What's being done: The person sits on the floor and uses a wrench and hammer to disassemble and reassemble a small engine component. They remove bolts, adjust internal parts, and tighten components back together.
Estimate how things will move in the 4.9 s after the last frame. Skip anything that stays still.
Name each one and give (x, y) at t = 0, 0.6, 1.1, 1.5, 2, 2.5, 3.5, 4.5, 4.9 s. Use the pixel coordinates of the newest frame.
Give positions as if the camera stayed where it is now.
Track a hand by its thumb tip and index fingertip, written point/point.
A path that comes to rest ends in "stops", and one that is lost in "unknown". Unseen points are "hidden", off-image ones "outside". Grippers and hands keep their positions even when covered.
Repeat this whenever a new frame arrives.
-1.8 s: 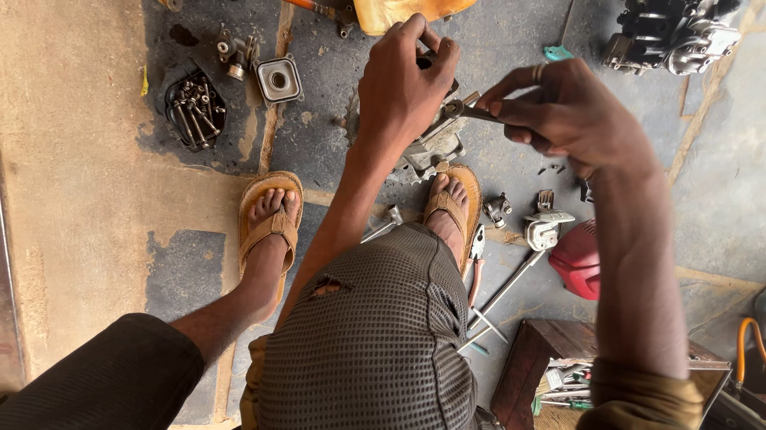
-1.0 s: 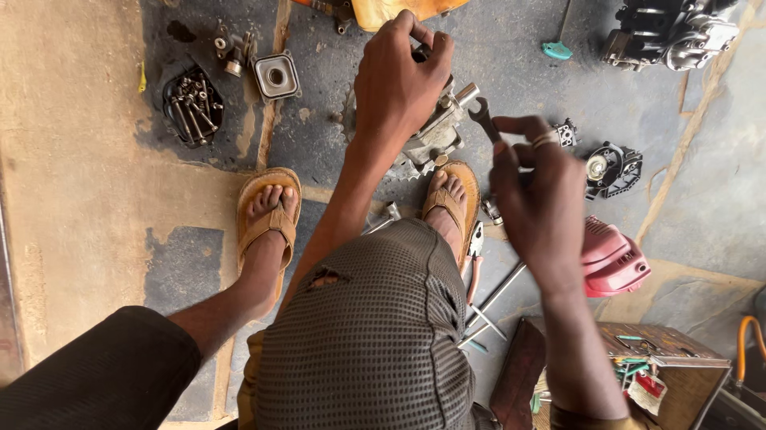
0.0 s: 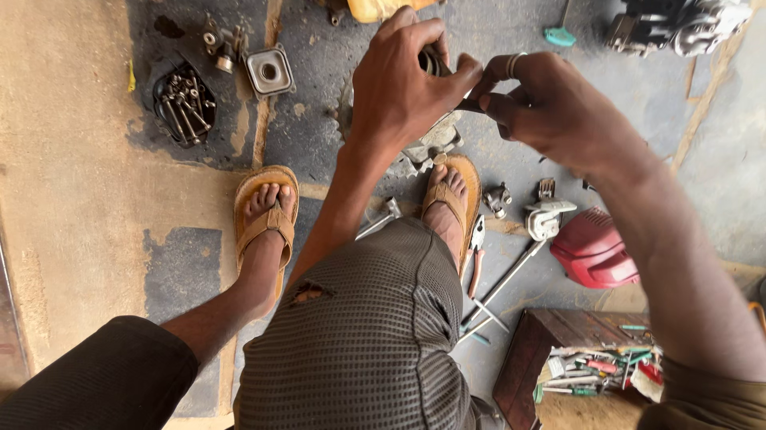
small open-ended wrench: (475, 106) (493, 121) (479, 91) (478, 76) (492, 82) (483, 118) (488, 71) (475, 93) (510, 76)
silver metal pump housing: (431, 116) (437, 113) (435, 111) (437, 113) (449, 119) (437, 125) (447, 115) (435, 97) (444, 102)
left hand: (469, 63)/(432, 69) (455, 52)/(425, 69) (462, 49)/(426, 63) (463, 53)/(425, 64) (467, 74)/(434, 70) (462, 64)/(426, 68) (473, 50)/(438, 67) (455, 39)/(426, 60) (461, 30)/(427, 52)
right hand: (482, 106)/(476, 97) (502, 131)/(497, 120) (488, 85)/(483, 75) (486, 70)/(475, 61) (498, 79)/(485, 76) (502, 138)/(496, 123) (489, 70)/(487, 65) (486, 107)/(487, 109) (528, 82)/(525, 71)

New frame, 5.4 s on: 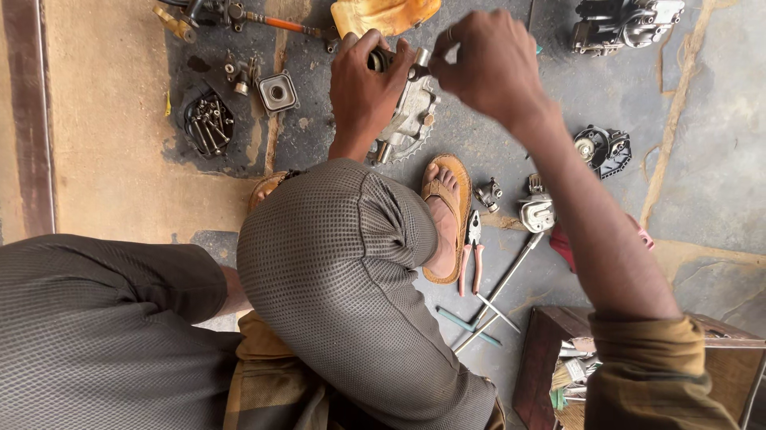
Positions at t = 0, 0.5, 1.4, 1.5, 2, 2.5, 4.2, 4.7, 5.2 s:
small open-ended wrench: (429, 70) (430, 58) (423, 58) (423, 54) (419, 68) (425, 81) hidden hidden hidden
left hand: (410, 43)/(385, 63) (412, 45)/(386, 61) (401, 50)/(383, 54) (400, 50)/(383, 54) (399, 51)/(383, 66) (403, 43)/(391, 58) (401, 51)/(383, 51) stops
right hand: (443, 61)/(436, 55) (436, 56)/(442, 41) (426, 51)/(433, 35) (424, 51)/(433, 38) (427, 64)/(436, 59) (434, 84)/(442, 95) (424, 56)/(435, 50) (432, 54)/(445, 59) unknown

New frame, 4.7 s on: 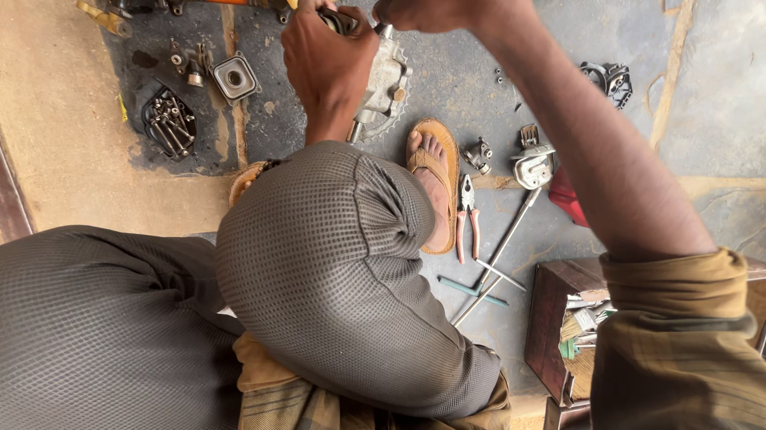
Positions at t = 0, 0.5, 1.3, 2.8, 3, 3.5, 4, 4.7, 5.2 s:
small open-ended wrench: hidden hidden (390, 28) hidden hidden (378, 94) hidden hidden hidden
silver metal pump housing: (375, 74) (376, 71) (374, 68) (370, 65) (373, 65) (371, 58) (369, 46) (360, 53) (369, 54)
left hand: (354, 16)/(340, 19) (357, 12)/(340, 12) outside/(351, 33) (375, 8)/(349, 14) (375, 5)/(348, 10) (379, 1)/(350, 7) (362, 3)/(336, 8) (349, 9)/(334, 17) (356, 9)/(340, 18)

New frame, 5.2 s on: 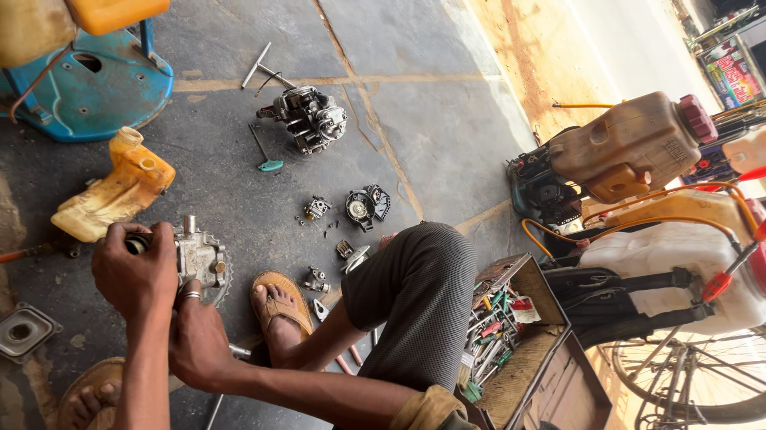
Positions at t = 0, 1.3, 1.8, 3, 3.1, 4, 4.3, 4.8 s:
small open-ended wrench: hidden (211, 282) hidden hidden hidden (220, 268) (220, 266) hidden
silver metal pump housing: (187, 257) (203, 253) (164, 262) (176, 267) (184, 261) (215, 244) (209, 244) (209, 243)
left hand: (160, 232)/(148, 243) (189, 217)/(168, 233) (137, 245)/(128, 250) (147, 250)/(137, 255) (151, 250)/(142, 255) (200, 215)/(180, 228) (197, 213)/(176, 226) (203, 218)/(178, 226)
right hand: (161, 319)/(189, 296) (215, 286)/(218, 282) (253, 281)/(255, 264) (191, 320)/(197, 302) (189, 318)/(197, 300) (230, 276)/(227, 268) (228, 269)/(223, 263) (231, 272)/(239, 269)

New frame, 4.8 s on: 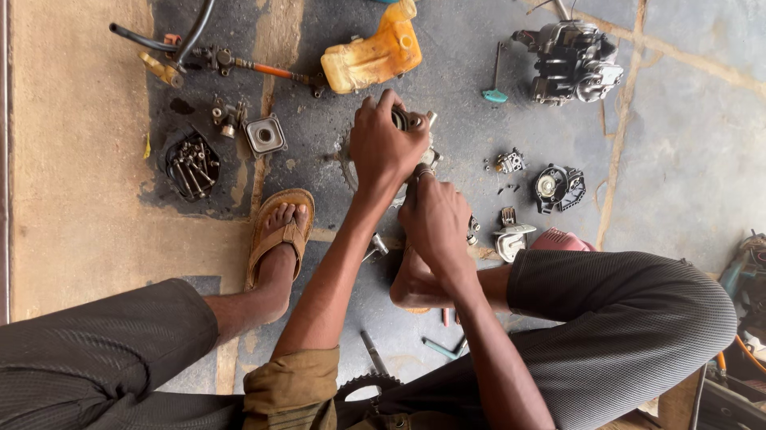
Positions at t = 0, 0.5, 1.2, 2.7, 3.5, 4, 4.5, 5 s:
small open-ended wrench: hidden hidden (409, 182) hidden hidden hidden (412, 164) hidden
left hand: (424, 120)/(400, 114) (418, 109)/(395, 109) (418, 94)/(395, 113) (420, 99)/(388, 98) (421, 100)/(387, 94) (428, 96)/(401, 100) (426, 85)/(396, 100) (430, 95)/(399, 93)
right hand: (417, 186)/(422, 187) (398, 197)/(407, 193) (411, 193)/(410, 179) (409, 174)/(412, 175) (378, 183)/(393, 189) (396, 180)/(398, 177) (418, 170)/(414, 162) (425, 155)/(422, 149)

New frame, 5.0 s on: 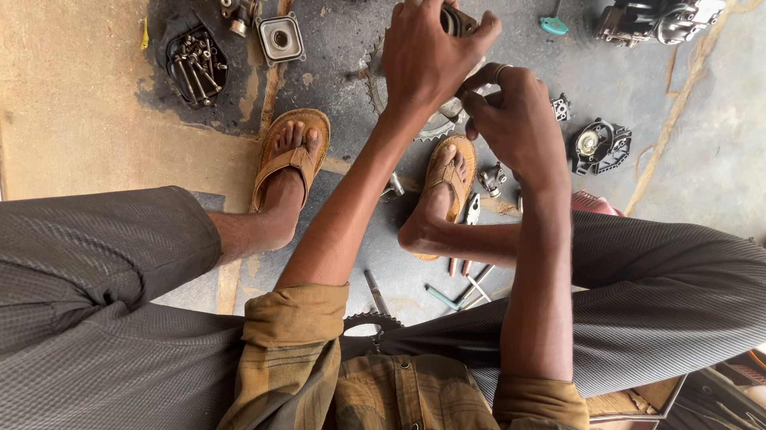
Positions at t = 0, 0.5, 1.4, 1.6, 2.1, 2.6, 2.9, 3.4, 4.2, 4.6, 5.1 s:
small open-ended wrench: hidden hidden hidden hidden (485, 122) (512, 105) (510, 108) (514, 90) (497, 99) (494, 105) hidden
silver metal pump housing: (452, 67) (454, 66) (460, 73) (462, 81) (451, 88) (450, 72) (448, 69) (427, 57) (427, 59) (426, 59) (451, 71)
left hand: (492, 20)/(452, 12) (481, 24)/(454, 19) (489, 22)/(441, 10) (486, 31)/(458, 26) (485, 27)/(456, 34) (512, 58)/(481, 34) (517, 60)/(483, 40) (473, 78)/outside (485, 60)/(479, 47) (488, 70)/(479, 55) (456, 133)/(481, 78)
right hand: (472, 97)/(468, 88) (460, 107)/(464, 123) (416, 129)/(433, 130) (434, 125)/(437, 124) (490, 122)/(479, 114) (513, 103)/(505, 93) (506, 92)/(499, 83) (507, 92)/(495, 91) (499, 101)/(512, 93) (497, 114)/(514, 94) (416, 140)/(410, 136)

